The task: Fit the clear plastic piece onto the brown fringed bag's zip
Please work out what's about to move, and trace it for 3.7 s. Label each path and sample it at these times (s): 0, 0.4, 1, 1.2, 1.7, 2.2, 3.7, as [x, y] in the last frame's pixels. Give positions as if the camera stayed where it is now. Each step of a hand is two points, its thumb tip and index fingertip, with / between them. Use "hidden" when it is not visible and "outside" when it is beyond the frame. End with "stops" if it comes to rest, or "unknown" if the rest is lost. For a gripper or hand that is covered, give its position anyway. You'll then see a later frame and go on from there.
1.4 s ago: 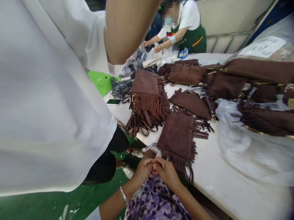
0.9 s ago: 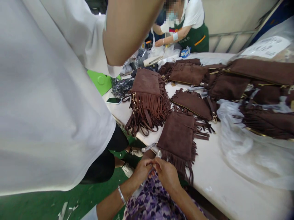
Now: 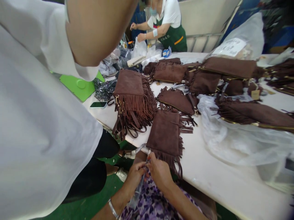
clear plastic sleeve: [139, 186] [143, 180] [146, 180] [150, 166] [146, 181] [145, 181] [136, 171]
left hand: [148, 169]/[151, 167] [146, 162]/[149, 167] [145, 161]/[148, 162] [146, 160]/[148, 162] [145, 160]/[148, 159] [144, 161]/[146, 164] [147, 155]/[145, 163]
right hand: [151, 164]/[149, 160] [150, 163]/[149, 159] [149, 161]/[151, 161] [148, 160]/[152, 165] [147, 159]/[150, 166] [147, 161]/[149, 169] [181, 142]/[181, 146]

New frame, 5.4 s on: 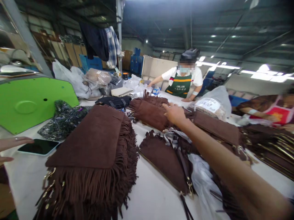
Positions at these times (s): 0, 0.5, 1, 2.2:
brown fringed suede bag: [165, 159] [165, 159] [161, 191] outside
right hand: [165, 114]/[164, 106] [158, 129]/[158, 124] [159, 167]/[162, 166] unknown

